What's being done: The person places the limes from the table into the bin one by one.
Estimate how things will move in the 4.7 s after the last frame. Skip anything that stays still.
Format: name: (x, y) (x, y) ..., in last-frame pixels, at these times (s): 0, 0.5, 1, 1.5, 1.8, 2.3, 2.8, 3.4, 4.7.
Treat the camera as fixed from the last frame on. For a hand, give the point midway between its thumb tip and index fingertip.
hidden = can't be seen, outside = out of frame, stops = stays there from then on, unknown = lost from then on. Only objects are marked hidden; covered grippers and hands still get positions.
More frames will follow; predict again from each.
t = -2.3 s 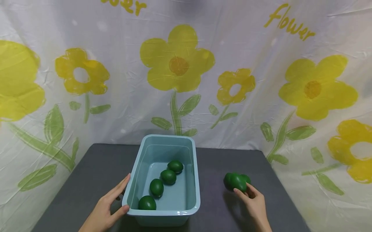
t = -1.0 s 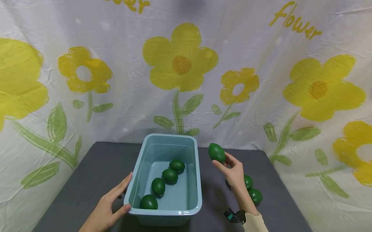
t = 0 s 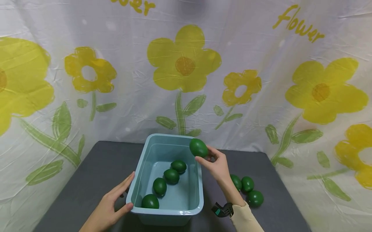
green lime: (199, 148) (193, 153) (184, 184) stops
right hand: (195, 151) (190, 155) (193, 155) (203, 153) (214, 154) (230, 159) (244, 166) (253, 183) (251, 196)

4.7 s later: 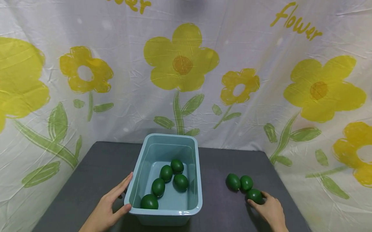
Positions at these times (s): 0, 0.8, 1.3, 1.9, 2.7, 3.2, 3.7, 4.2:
green lime: (254, 197) (257, 187) (251, 177) (240, 169) (222, 154) (211, 151) (197, 153) (192, 156)
right hand: (250, 196) (254, 186) (250, 176) (237, 168) (220, 156) (209, 152) (195, 152) (190, 156)

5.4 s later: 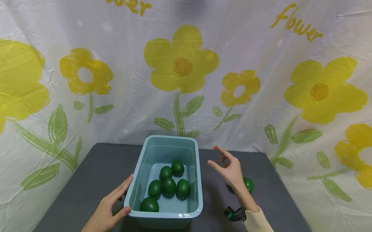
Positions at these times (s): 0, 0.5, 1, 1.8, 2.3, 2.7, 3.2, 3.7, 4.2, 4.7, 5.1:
green lime: (230, 187) (230, 187) (230, 187) (230, 187) (235, 184) (234, 183) (236, 182) (235, 175) (236, 167) (234, 162) (228, 160)
right hand: (209, 153) (227, 155) (234, 161) (230, 178) (230, 183) (231, 183) (231, 181) (232, 173) (234, 166) (232, 161) (227, 160)

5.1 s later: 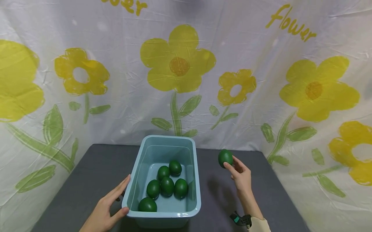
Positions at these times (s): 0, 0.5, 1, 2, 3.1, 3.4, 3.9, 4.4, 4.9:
green lime: (226, 159) (220, 155) (212, 153) (191, 156) (180, 190) stops
right hand: (224, 159) (219, 156) (210, 154) (190, 156) (194, 157) (206, 157) (228, 160) (238, 165) (240, 177)

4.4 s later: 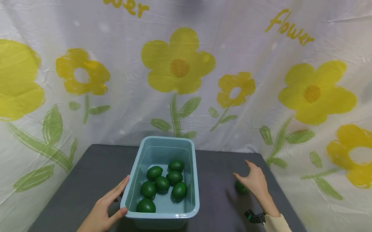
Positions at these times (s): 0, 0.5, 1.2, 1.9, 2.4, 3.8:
green lime: (241, 187) (241, 187) (243, 185) (237, 176) (231, 168) (203, 152)
right hand: (237, 167) (238, 179) (238, 183) (232, 174) (228, 165) (200, 151)

